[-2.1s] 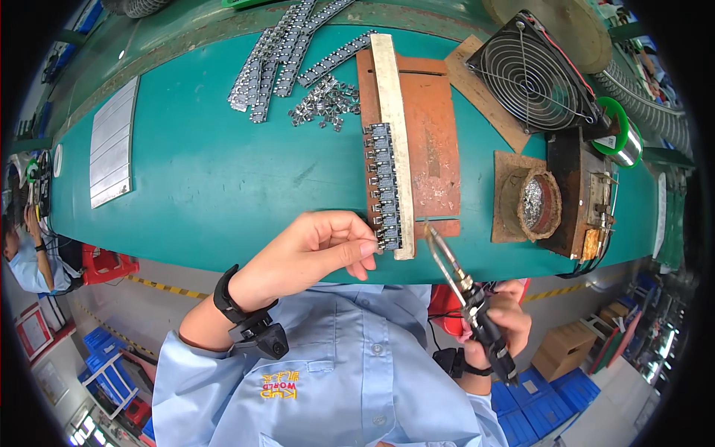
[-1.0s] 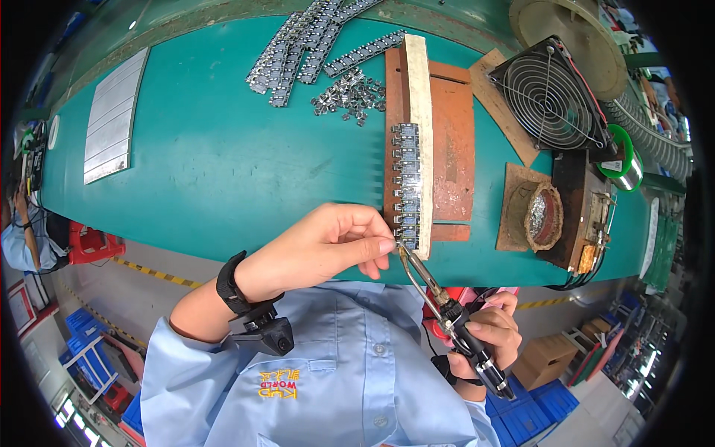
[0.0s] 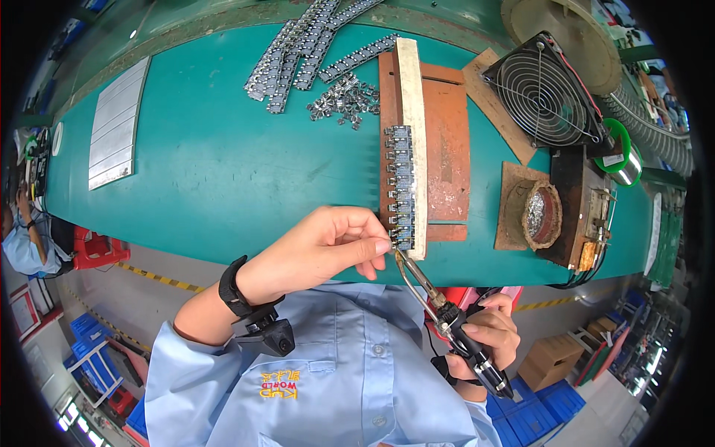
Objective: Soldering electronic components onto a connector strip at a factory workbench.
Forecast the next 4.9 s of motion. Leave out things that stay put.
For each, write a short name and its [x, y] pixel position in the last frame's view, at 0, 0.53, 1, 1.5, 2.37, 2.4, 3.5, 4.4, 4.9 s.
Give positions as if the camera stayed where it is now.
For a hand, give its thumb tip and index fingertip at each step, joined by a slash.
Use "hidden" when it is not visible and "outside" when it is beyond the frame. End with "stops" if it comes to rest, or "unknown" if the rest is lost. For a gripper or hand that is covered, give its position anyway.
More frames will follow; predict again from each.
black soldering iron with solder feed tube: [449, 320] [529, 289] [500, 274] [470, 224] [467, 226] [469, 224] [481, 245] [457, 224] [493, 216]
long grey connector strip: [400, 188] [397, 188] [393, 186] [402, 183] [385, 128] [386, 120] [150, 118] stops
long grey connector strip: [357, 57] [357, 57] [357, 57] [357, 57] [357, 57] [357, 57] [357, 57] [357, 57] [371, 51]
left hand: [388, 244]/[386, 256] [385, 245]/[383, 255] [377, 238]/[383, 240] [398, 257]/[401, 228] [392, 201]/[387, 156] [389, 196]/[382, 149] [191, 39]/[158, 11] [348, 89]/[341, 74] [349, 61]/[342, 48]
right hand: [442, 364]/[471, 327] [508, 308]/[532, 300] [472, 308]/[509, 286] [434, 262]/[459, 237] [435, 261]/[459, 242] [436, 262]/[460, 242] [386, 299]/[456, 273] [389, 270]/[434, 258] [455, 250]/[478, 242]

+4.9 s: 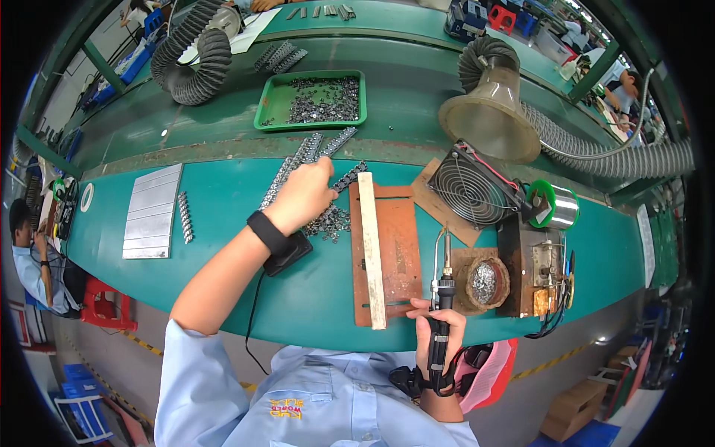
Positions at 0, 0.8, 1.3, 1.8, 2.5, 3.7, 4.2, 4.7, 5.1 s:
black soldering iron with solder feed tube: [445, 291] [447, 294] [448, 294] [446, 294] [444, 297] [436, 295] [445, 292] [434, 290] [406, 272]
long grey connector strip: [346, 179] [364, 277] [348, 260] [366, 276] [366, 281] [363, 268] [365, 272] [368, 275] [368, 277]
left hand: [332, 188]/[326, 178] [365, 287]/[355, 281] [344, 267]/[332, 261] [366, 286]/[356, 282] [367, 290]/[362, 284] [354, 333]/[369, 283] [367, 353]/[373, 307] [366, 289]/[358, 268] [373, 262]/[362, 276]
right hand: [418, 321]/[435, 312] [421, 323]/[437, 317] [420, 324]/[436, 317] [418, 324]/[435, 317] [415, 326]/[432, 320] [408, 322]/[422, 316] [417, 323]/[432, 316] [407, 321]/[421, 314] [385, 311]/[394, 296]

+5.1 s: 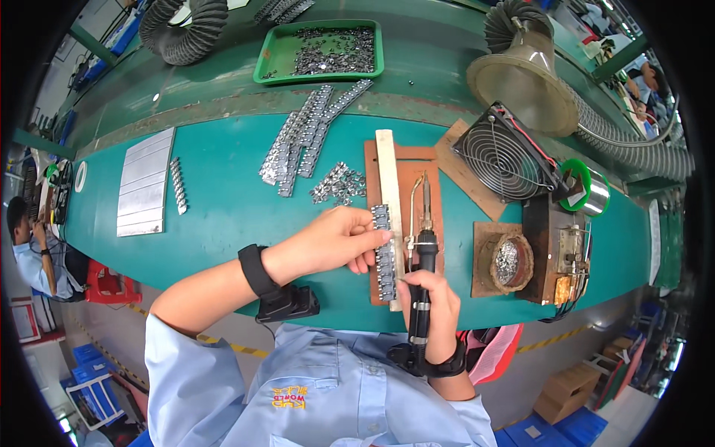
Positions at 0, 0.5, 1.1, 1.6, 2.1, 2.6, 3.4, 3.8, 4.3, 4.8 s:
black soldering iron with solder feed tube: [426, 248] [423, 251] [453, 262] [457, 261] [456, 263] [458, 261] [463, 270] [460, 280] stops
short connector strip with metal parts: [328, 182] [328, 182] [329, 179] [329, 176] [298, 157] [317, 147] stops
left hand: [388, 235]/[376, 250] [390, 236]/[374, 255] [324, 210]/[316, 201] [320, 179]/[324, 159] [297, 169]/[300, 145] [292, 135]/[300, 122] [281, 82]/[277, 73] [344, 69]/[331, 51] [340, 66]/[331, 62] [341, 66]/[335, 64]
right hand: [400, 290]/[412, 276] [397, 291]/[408, 279] [421, 294]/[441, 279] [426, 295]/[444, 281] [428, 297]/[444, 285] [429, 294]/[445, 283] [435, 302]/[450, 292] [432, 299]/[439, 295] [439, 299]/[446, 295] [439, 299]/[445, 296]

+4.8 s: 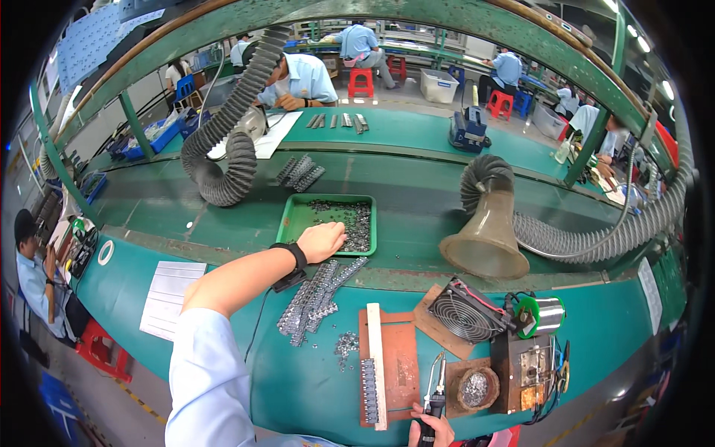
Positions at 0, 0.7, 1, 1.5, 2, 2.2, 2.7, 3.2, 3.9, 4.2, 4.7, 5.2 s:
handful of small metal components: [341, 235] [331, 228] [316, 212] [348, 325] [350, 350] [345, 343] stops
small metal component: hidden hidden hidden hidden hidden hidden [289, 360] [317, 362] [358, 364] stops
left hand: [343, 238]/[338, 234] [335, 225]/[327, 231] [321, 209]/[313, 217] [356, 317]/[342, 323] [355, 346]/[352, 347] [346, 348]/[347, 346] [286, 364]/[288, 358] [344, 383]/[346, 380] [348, 368]/[353, 365] [350, 366]/[357, 360] stops

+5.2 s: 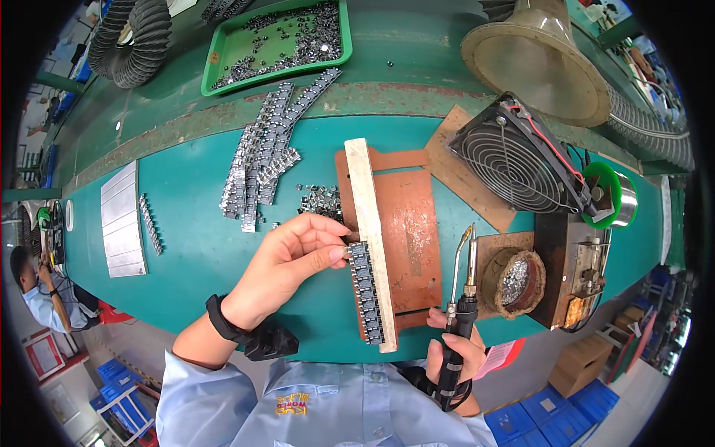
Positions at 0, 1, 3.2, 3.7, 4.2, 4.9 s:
black soldering iron with solder feed tube: [467, 311] [446, 321] [421, 321] [469, 313] [467, 314] [462, 315]
small metal component: hidden hidden hidden [295, 256] [306, 258] [347, 259]
left hand: [340, 254]/[344, 235] [344, 252]/[348, 260] [347, 250]/[350, 261] [288, 230]/[290, 228] [299, 259]/[304, 252] [339, 262]/[342, 244]
right hand: [432, 339]/[448, 333] [428, 381]/[462, 329] [409, 369]/[441, 325] [445, 347]/[484, 326] [443, 345]/[481, 324] [440, 349]/[477, 326]

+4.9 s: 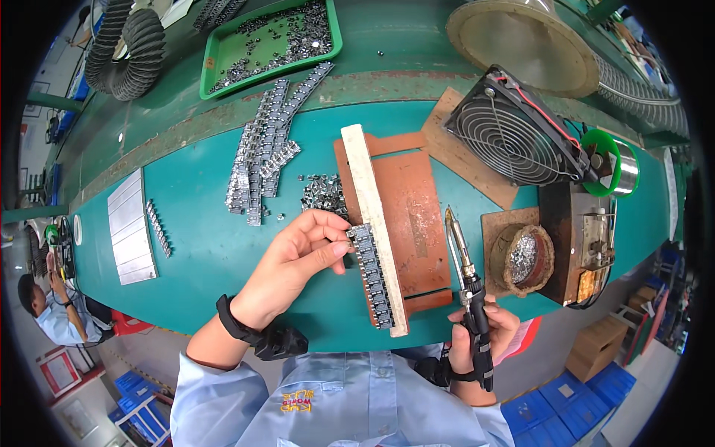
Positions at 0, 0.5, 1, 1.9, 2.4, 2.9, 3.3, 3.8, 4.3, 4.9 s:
black soldering iron with solder feed tube: [473, 296] [470, 293] [450, 306] [431, 309] [433, 310] [431, 310] [474, 297] [479, 295] [471, 295] [463, 296]
small metal component: hidden hidden hidden hidden hidden hidden hidden hidden [320, 240] [352, 260]
left hand: [343, 248]/[346, 230] [346, 245]/[349, 240] [347, 244]/[350, 253] unknown
right hand: [452, 331]/[489, 306] [448, 334]/[486, 306] [437, 351]/[476, 322] [422, 356]/[461, 321] [426, 359]/[462, 323] [424, 363]/[459, 322] [448, 334]/[489, 307] [460, 333]/[494, 300] [450, 330]/[486, 302] [440, 343]/[478, 308]

